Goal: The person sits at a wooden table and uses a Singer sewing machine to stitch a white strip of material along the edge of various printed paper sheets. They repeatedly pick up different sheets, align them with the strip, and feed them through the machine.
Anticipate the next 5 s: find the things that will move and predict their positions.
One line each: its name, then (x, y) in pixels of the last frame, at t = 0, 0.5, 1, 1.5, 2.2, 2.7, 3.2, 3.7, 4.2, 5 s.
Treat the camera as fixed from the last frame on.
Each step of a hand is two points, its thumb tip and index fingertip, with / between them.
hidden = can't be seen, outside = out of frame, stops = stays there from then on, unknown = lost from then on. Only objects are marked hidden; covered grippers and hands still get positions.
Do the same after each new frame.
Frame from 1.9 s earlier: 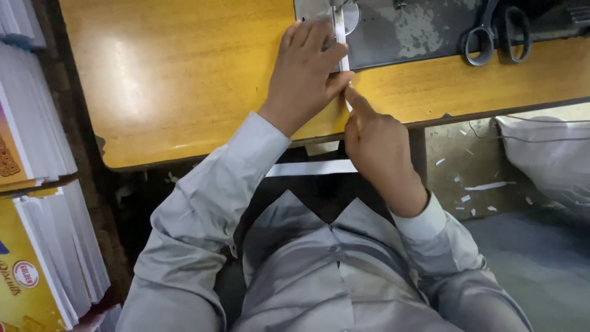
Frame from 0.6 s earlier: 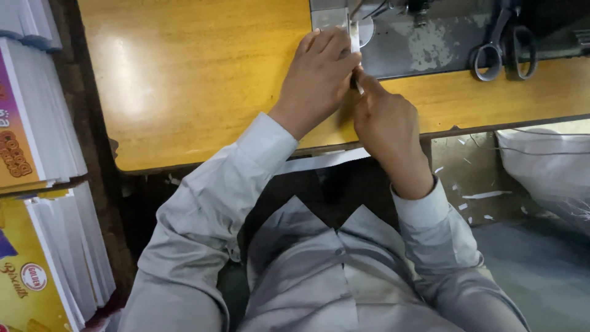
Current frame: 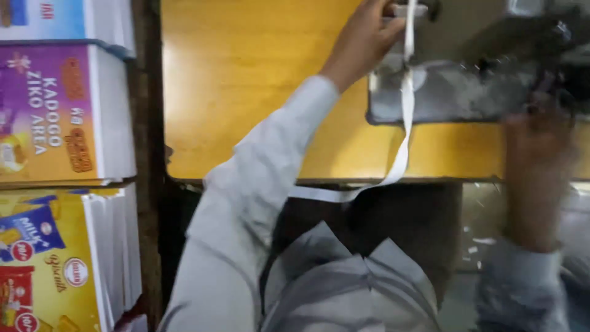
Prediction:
long white strip: (407, 115) (402, 96) (409, 107) (399, 109) (400, 121) (400, 121) (384, 155) (423, 173) (414, 155) (410, 140)
metal scissors: (546, 90) (542, 110) (539, 127) (496, 105) (496, 78) (563, 121) (574, 117) stops
left hand: (411, 21)/(395, 22) (431, 11)/(418, 13) (436, 21)/(426, 13) (424, 28)/(423, 20) outside (398, 15)/(388, 9) (347, 203)/(323, 183) (449, 278)/(431, 272) (402, 124)/(432, 111) (409, 117)/(418, 111)

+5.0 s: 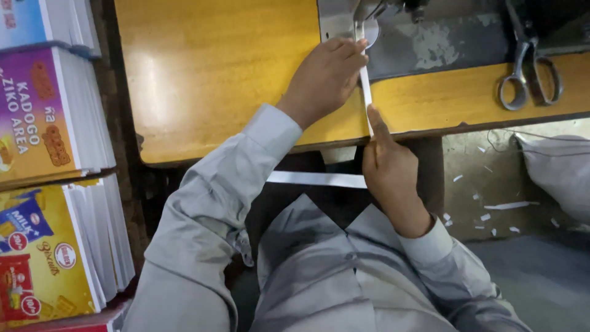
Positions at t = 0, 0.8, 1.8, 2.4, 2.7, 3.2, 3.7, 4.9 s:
long white strip: (367, 97) (365, 101) (366, 114) (366, 98) (368, 93) (377, 120) (370, 113) (369, 112)
left hand: (356, 72)/(363, 63) (372, 79)/(363, 59) (373, 127)/(366, 106) (371, 107)/(366, 83) (370, 95)/(364, 75) (377, 103)/(370, 80) (375, 100)/(367, 74) (374, 89)/(365, 64)
right hand: (374, 142)/(373, 109) (367, 146)/(372, 114) (376, 165)/(372, 139) (373, 146)/(372, 118) (373, 144)/(373, 115) (376, 160)/(376, 133) (377, 150)/(374, 123) (374, 155)/(375, 127)

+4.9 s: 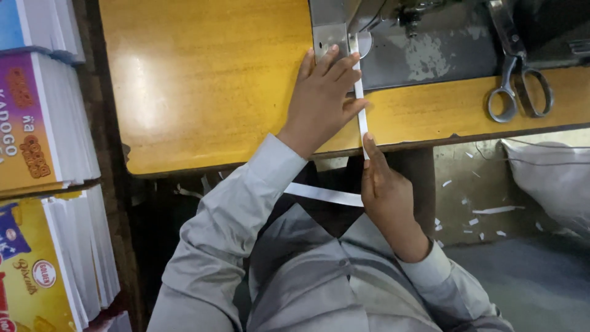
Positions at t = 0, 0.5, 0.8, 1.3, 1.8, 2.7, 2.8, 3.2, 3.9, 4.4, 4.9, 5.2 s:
long white strip: (362, 122) (362, 121) (365, 111) (372, 120) (361, 121) (368, 156) (367, 156) (366, 150) (369, 144) stops
red sachet printed sheet: hidden hidden hidden outside outside (302, 117) (299, 114) (300, 111) (306, 118) stops
left hand: (368, 100)/(359, 75) (360, 98)/(358, 71) outside outside outside (366, 173)/(357, 166) (365, 164)/(356, 155) (361, 133)/(357, 122) (370, 129)/(371, 105) (370, 128)/(367, 105) (372, 132)/(370, 101) (373, 132)/(370, 97)
right hand: (368, 165)/(369, 138) (371, 168)/(368, 141) (374, 172)/(371, 145) (376, 157)/(371, 154) (368, 171)/(368, 147) (372, 172)/(369, 141) (370, 172)/(369, 141) (371, 175)/(369, 141) (367, 183)/(367, 151) stops

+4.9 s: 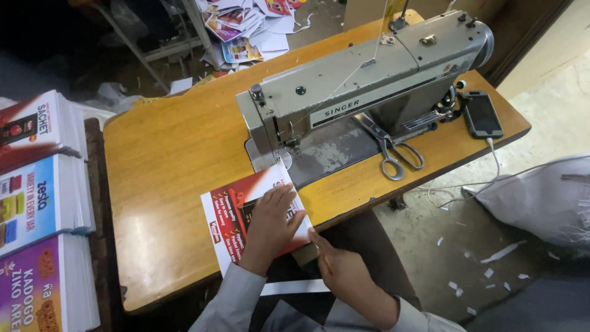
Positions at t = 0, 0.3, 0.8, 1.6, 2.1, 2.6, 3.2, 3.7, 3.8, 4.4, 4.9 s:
left hand: (305, 212)/(296, 193) (306, 213)/(296, 190) (305, 213)/(295, 193) (307, 221)/(294, 191) (307, 221)/(293, 188) (308, 221)/(293, 188) (307, 221)/(294, 190) (307, 222)/(295, 192) stops

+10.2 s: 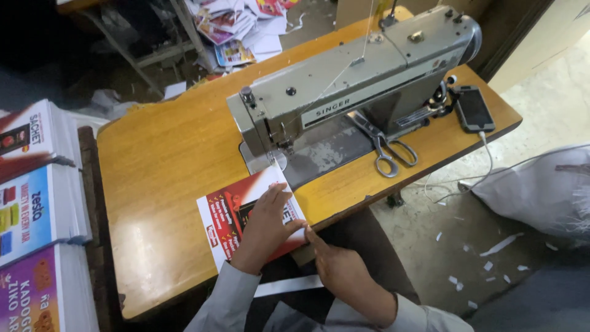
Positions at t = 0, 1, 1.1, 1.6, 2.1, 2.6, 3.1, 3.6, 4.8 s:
long white strip: (306, 225) (306, 226) (305, 225) (306, 227) (304, 224) (296, 217) (289, 202) (283, 188) (300, 214)
red sachet printed sheet: (252, 219) (251, 219) (251, 219) (252, 220) (249, 213) (244, 209) (235, 193) (228, 177) (228, 175)
left hand: (304, 224)/(291, 196) (304, 221)/(291, 195) (304, 222)/(292, 196) (305, 226)/(292, 195) (304, 224)/(291, 196) (300, 217)/(283, 190) (287, 206)/(289, 197) (277, 188)/(278, 180) (291, 195)/(284, 181)
right hand: (317, 255)/(308, 229) (317, 254)/(308, 229) (316, 254)/(308, 230) (320, 254)/(308, 231) (320, 253)/(307, 229) (310, 239)/(299, 221) (299, 220)/(293, 208) (291, 199)/(284, 188) (311, 232)/(304, 217)

